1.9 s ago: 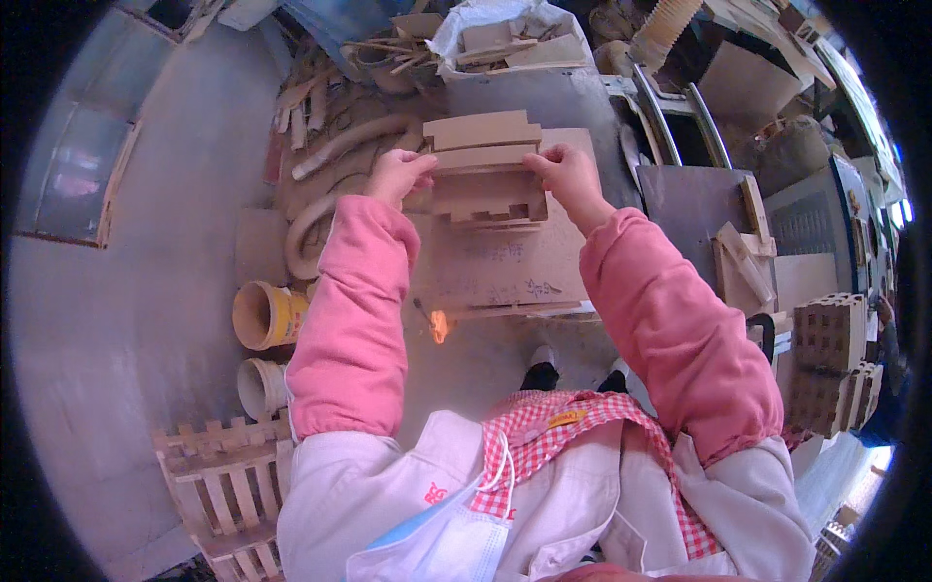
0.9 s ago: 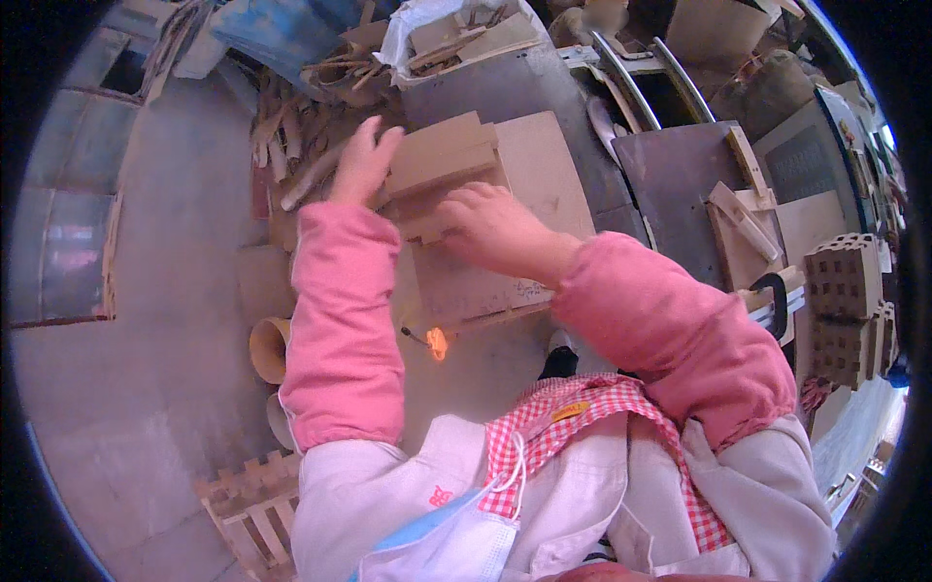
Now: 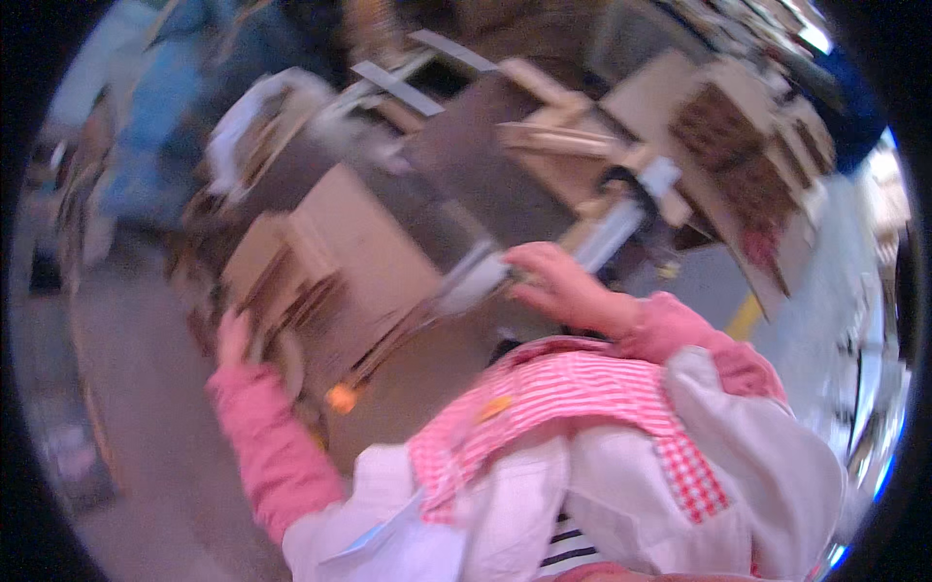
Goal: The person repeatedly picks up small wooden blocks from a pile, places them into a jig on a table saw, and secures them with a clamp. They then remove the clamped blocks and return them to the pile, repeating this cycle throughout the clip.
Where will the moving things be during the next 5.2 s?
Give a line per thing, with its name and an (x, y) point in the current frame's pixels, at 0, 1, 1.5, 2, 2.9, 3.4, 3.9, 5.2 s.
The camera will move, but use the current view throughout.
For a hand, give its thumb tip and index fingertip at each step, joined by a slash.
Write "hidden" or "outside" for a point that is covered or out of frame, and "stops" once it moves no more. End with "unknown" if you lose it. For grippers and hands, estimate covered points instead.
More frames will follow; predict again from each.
bundle of thin wooden strips: hidden (781, 156) (780, 161) (777, 153) (514, 224) (502, 230) (499, 221) (505, 214)
left hand: (244, 313)/(244, 304) (527, 247)/(521, 240) (530, 247)/(523, 242) (532, 247)/(526, 246) (475, 290)/(473, 293) (565, 241)/(553, 238) stops
right hand: (520, 294)/(507, 262) (793, 187)/(804, 186) (792, 197)/(799, 196) (785, 179)/(791, 175) (547, 219)/(533, 202) (514, 225)/(501, 219) (509, 212)/(493, 204) (484, 182)/(470, 185)

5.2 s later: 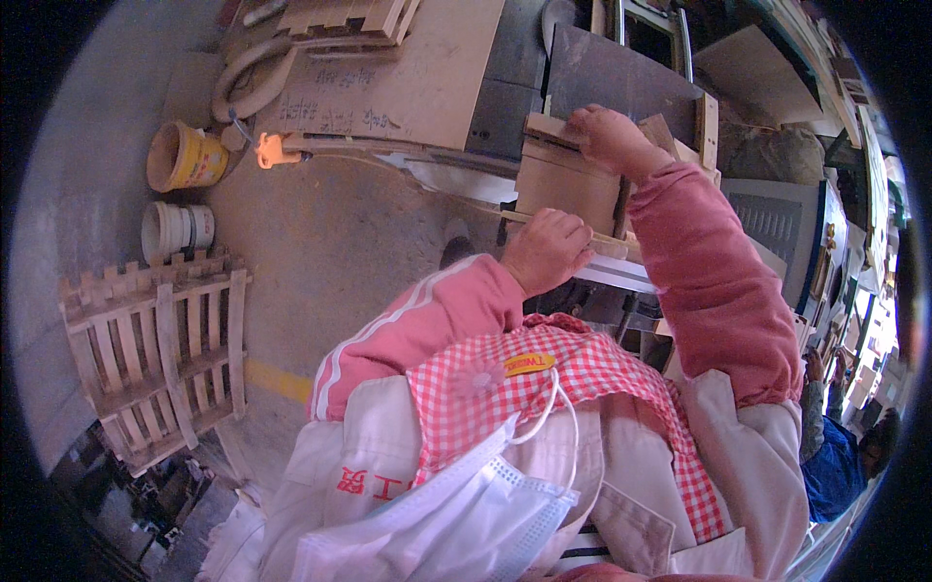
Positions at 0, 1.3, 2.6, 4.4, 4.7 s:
wooden push block with handle: (660, 138) (660, 138) (680, 166) (572, 159) (571, 160)
left hand: (588, 255)/(584, 239) (509, 139)/(506, 143) (531, 113)/(524, 106) (518, 115)/(522, 124) (525, 118)/(525, 129)
right hand: (586, 138)/(573, 124) (704, 178)/(704, 163) (684, 183)/(697, 151) (577, 122)/(582, 128) (583, 122)/(583, 128)

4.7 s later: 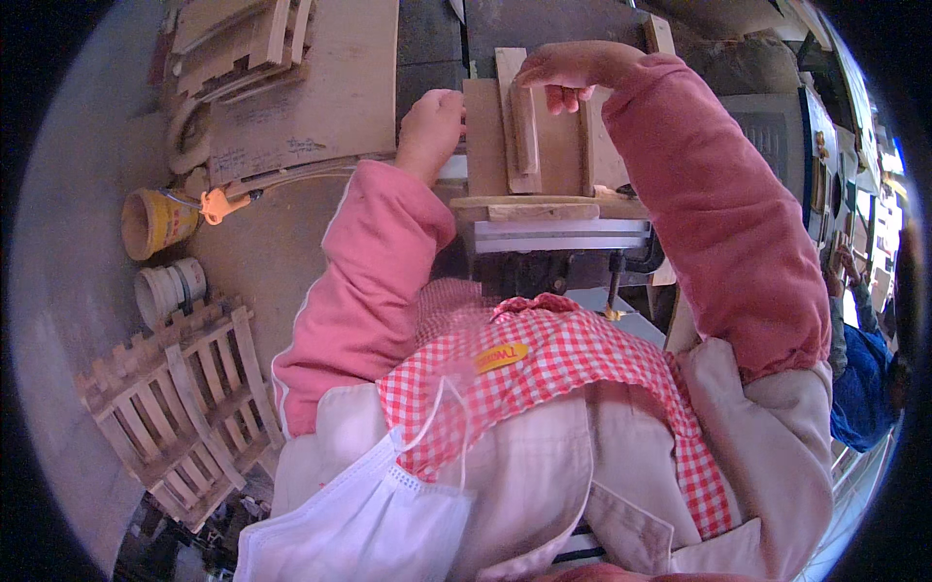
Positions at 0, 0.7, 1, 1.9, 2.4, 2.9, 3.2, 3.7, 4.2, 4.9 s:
bundle of thin wooden strips: (502, 138) (499, 139) (499, 138) (498, 137) (498, 136) (496, 136) (492, 132) (495, 136) (493, 138) (492, 113)
wooden push block with handle: (520, 122) (519, 123) (520, 122) (517, 122) (517, 121) (518, 121) (517, 120) (517, 121) (516, 122) (515, 97)
dark sliding saw table with jig and fence: (565, 76) (565, 76) (565, 76) (565, 76) (565, 76) (565, 76) (565, 76) (565, 76) (565, 76) (567, 49)
left hand: (454, 94)/(461, 104) (453, 129)/(456, 131) (454, 144)/(457, 148) (449, 130)/(454, 133) (450, 151)/(451, 150) (460, 161)/(455, 154) (542, 236)/(531, 187) (448, 94)/(452, 89) (452, 78)/(454, 80) (548, 232)/(561, 182)
right hand: (519, 80)/(524, 85) (515, 85)/(523, 90) (512, 86)/(522, 95) (503, 86)/(525, 99) (505, 100)/(522, 94) (506, 116)/(523, 88) (509, 115)/(527, 89) (512, 115)/(527, 92) (509, 117)/(525, 94) (509, 90)/(525, 69)

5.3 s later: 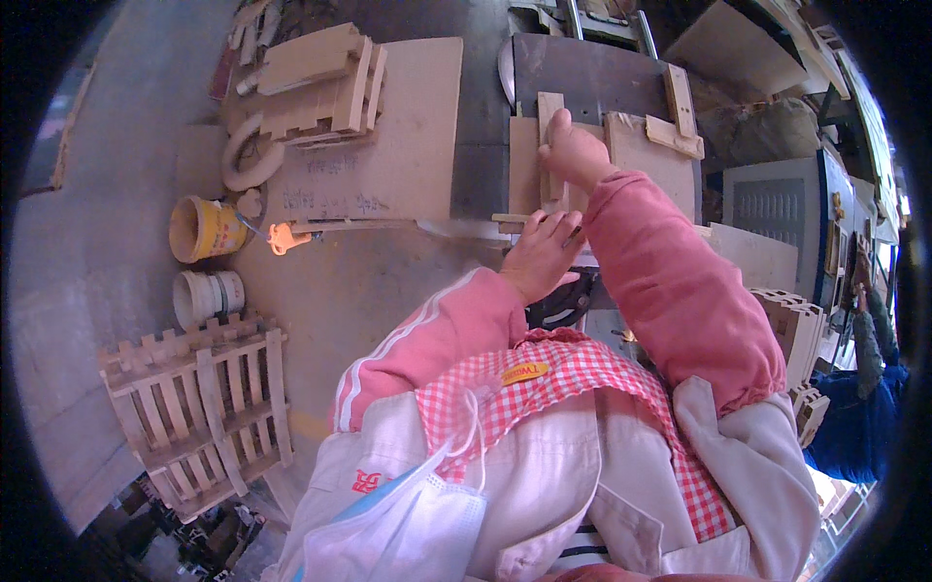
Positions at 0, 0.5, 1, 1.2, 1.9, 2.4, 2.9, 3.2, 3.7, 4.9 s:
bundle of thin wooden strips: (533, 166) (533, 141) (533, 121) (533, 112) (534, 86) (532, 79) (532, 141) (553, 198) (553, 198) (555, 224)
wooden push block with handle: (553, 153) (552, 125) (551, 104) (551, 96) (550, 70) (548, 63) (551, 127) (584, 160) (665, 216) (666, 210)
dark sliding saw table with jig and fence: (600, 115) (597, 91) (595, 72) (594, 65) (591, 45) (590, 43) (596, 96) (599, 149) (597, 177) (597, 177)
left hand: (576, 277)/(589, 229) (579, 250)/(587, 206) (580, 223)/(589, 176) (580, 212)/(589, 166) (584, 179)/(590, 129) (584, 168)/(586, 127) (579, 250)/(588, 203) (572, 309)/(587, 261) (501, 213)/(499, 210) (516, 222)/(504, 219)
right hand: (546, 146)/(563, 126) (546, 122)/(562, 103) (545, 100)/(562, 81) (543, 92)/(561, 74) (542, 65)/(559, 49) (542, 59)/(559, 44) (544, 122)/(561, 104) (582, 150)/(593, 125) (653, 187)/(651, 161) (556, 198)/(554, 185)

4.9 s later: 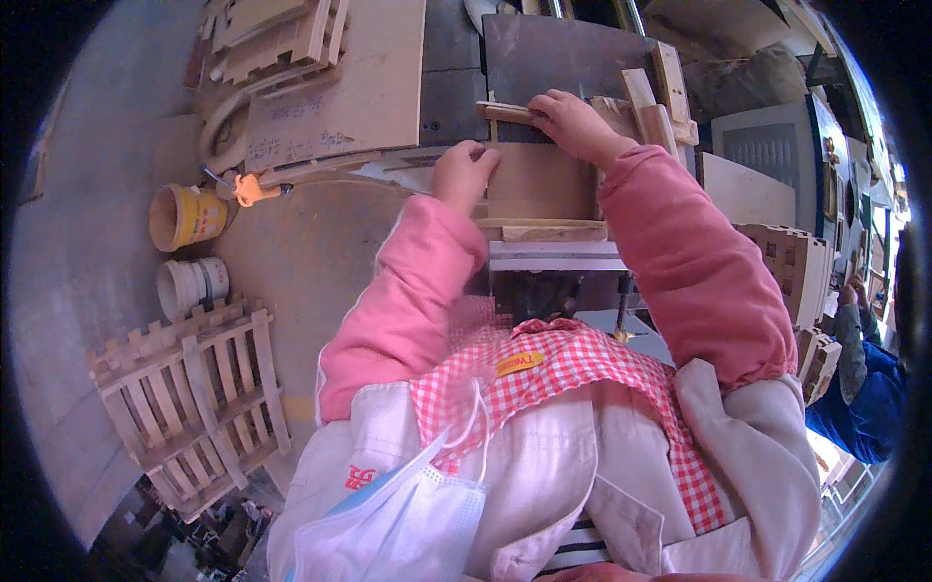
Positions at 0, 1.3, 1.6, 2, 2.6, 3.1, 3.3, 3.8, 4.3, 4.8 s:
bundle of thin wooden strips: (536, 153) (533, 162) (519, 162) (522, 161) (419, 114) (278, 39) (283, 34) (285, 34) (278, 34) (275, 25)
left hand: (493, 152)/(480, 152) (498, 203)/(484, 198) (466, 149)/(463, 142) (488, 144)/(489, 130) (356, 119)/(361, 105) (243, 56)/(245, 58) (249, 48)/(253, 52) (255, 66)/(240, 62) (251, 62)/(238, 67) (268, 57)/(273, 54)
right hand: (534, 124)/(531, 113) (538, 173)/(529, 141) (540, 179)/(528, 144) (558, 173)/(551, 148) (481, 130)/(480, 101) (323, 20)/(342, 23) (329, 17)/(348, 22) (337, 35)/(357, 33) (337, 39)/(351, 34) (443, 183)/(448, 159)

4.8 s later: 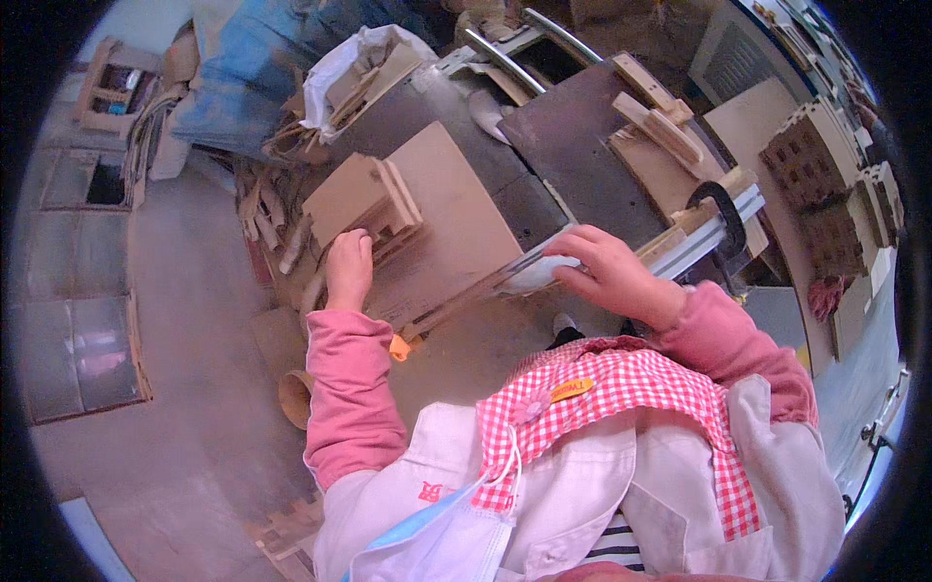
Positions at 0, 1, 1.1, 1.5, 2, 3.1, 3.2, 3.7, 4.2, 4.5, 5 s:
bundle of thin wooden strips: hidden (860, 207) (860, 207) (859, 209) (864, 206) (881, 243) (870, 233) (653, 269) (588, 210) (594, 223) (600, 219)
left hand: (361, 237)/(361, 233) (566, 245)/(563, 230) (592, 249)/(588, 235) (606, 253)/(598, 248) (609, 255)/(600, 248) (620, 256)/(613, 250) (630, 254)/(621, 246) (666, 262)/(666, 238) (654, 253)/(628, 246) (644, 257)/(628, 247) (658, 257)/(643, 237)
right hand: (562, 272)/(555, 254) (871, 247)/(876, 254) (867, 241)/(871, 248) (862, 235)/(864, 237) (863, 234)/(873, 234) (877, 279)/(876, 266) (865, 274)/(860, 261) (680, 303)/(649, 275) (607, 215)/(594, 201) (608, 221)/(596, 209) (610, 207)/(595, 200)

